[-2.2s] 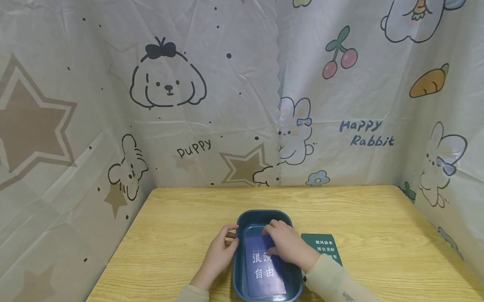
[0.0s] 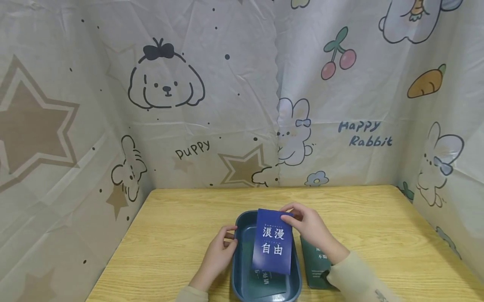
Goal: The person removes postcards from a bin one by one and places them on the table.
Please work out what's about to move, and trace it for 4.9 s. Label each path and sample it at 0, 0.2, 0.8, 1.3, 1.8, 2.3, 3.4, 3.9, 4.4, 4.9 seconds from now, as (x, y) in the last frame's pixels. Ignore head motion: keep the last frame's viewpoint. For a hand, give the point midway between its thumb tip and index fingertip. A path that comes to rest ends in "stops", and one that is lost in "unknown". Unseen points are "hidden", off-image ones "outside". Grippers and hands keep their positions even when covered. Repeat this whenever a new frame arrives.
blue postcard with white Chinese text: (272, 241) (284, 237) (313, 239) (322, 245) (324, 254) (323, 258) stops
right hand: (275, 213) (285, 208) (307, 208) (316, 216) (314, 224) (313, 228) (314, 232) stops

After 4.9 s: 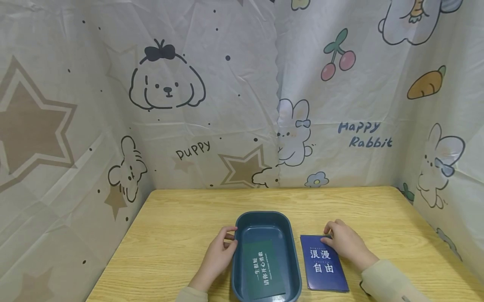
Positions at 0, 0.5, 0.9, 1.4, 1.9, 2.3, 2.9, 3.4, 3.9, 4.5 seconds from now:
right hand: (315, 234) (316, 234) (316, 231) (318, 222) (303, 221) (287, 224) (269, 235) (263, 245) (260, 249) (259, 250)

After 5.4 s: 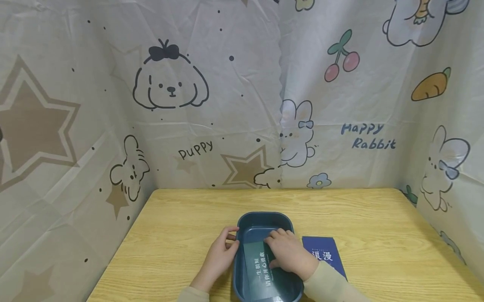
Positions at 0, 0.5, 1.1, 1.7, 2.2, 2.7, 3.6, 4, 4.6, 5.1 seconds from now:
green postcard with sideways white text: (263, 269) (264, 269) (265, 268) (265, 269) (263, 265) (268, 250) (303, 243) (317, 245) (326, 255) (326, 260)
right hand: (261, 251) (261, 249) (261, 248) (262, 238) (262, 232) (271, 219) (306, 213) (316, 214) (320, 223) (317, 228)

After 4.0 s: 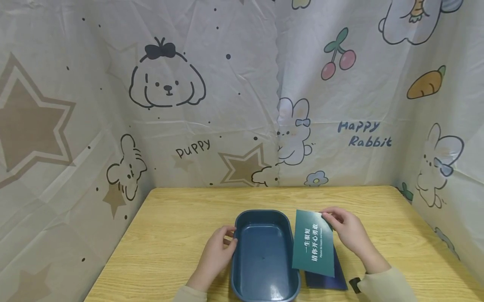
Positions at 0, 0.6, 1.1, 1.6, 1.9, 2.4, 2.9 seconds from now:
green postcard with sideways white text: (314, 242) (322, 252) (323, 257) stops
right hand: (313, 212) (317, 221) (314, 225) (316, 228) stops

